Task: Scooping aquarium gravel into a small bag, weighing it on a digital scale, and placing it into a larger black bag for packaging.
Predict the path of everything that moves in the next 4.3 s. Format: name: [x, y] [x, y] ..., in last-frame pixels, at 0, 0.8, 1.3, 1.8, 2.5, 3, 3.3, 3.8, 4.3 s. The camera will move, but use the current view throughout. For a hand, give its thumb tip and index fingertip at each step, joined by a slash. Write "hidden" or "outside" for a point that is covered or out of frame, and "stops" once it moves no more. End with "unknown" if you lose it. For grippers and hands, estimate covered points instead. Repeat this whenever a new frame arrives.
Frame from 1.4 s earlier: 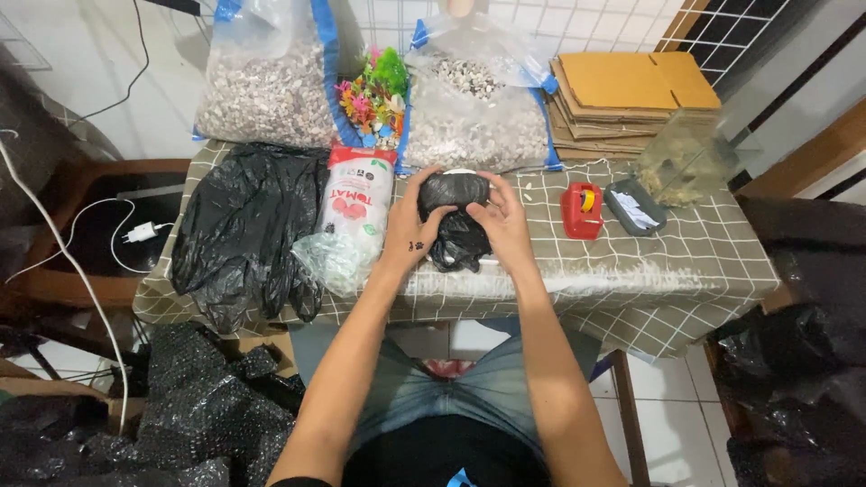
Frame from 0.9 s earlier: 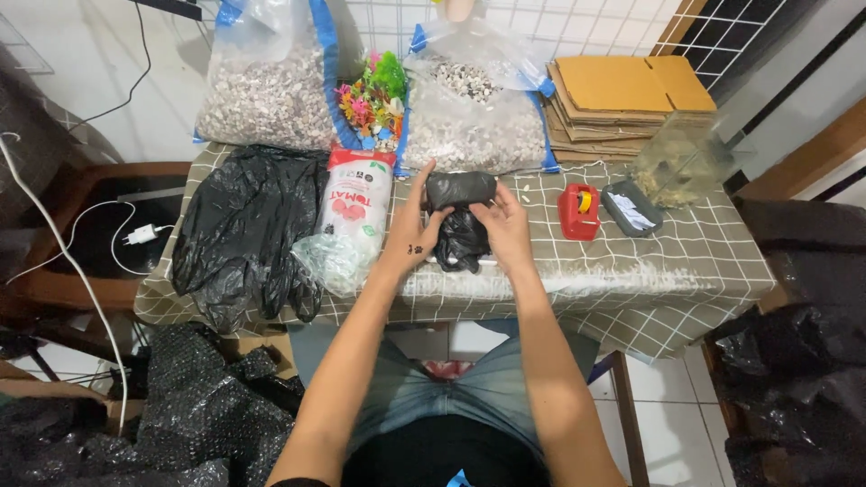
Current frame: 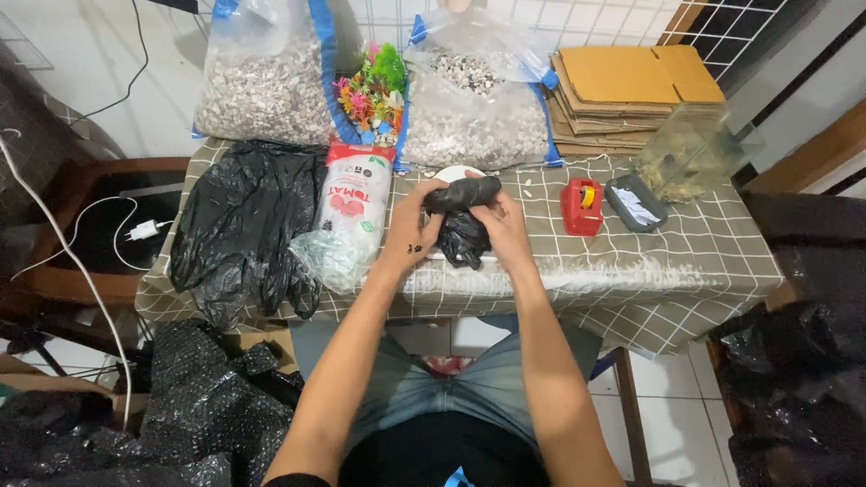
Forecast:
black plastic-wrapped gravel bundle: [461, 206] [464, 209] [463, 204] [469, 203] [458, 205] [456, 201] [457, 191] [470, 167] [476, 158]
left hand: [438, 203]/[447, 182] [446, 205]/[463, 197] [439, 204]/[445, 174] [437, 208]/[450, 190] [429, 203]/[442, 196] [433, 209]/[448, 195] [457, 201]/[431, 156] [472, 178]/[456, 133] [476, 109]/[476, 89]
right hand: [461, 199]/[465, 177] [472, 197]/[491, 156] [462, 208]/[476, 175] [471, 202]/[480, 177] [468, 208]/[471, 189] [476, 196]/[478, 168] [469, 202]/[496, 164] [480, 182]/[498, 162] [567, 77]/[574, 65]

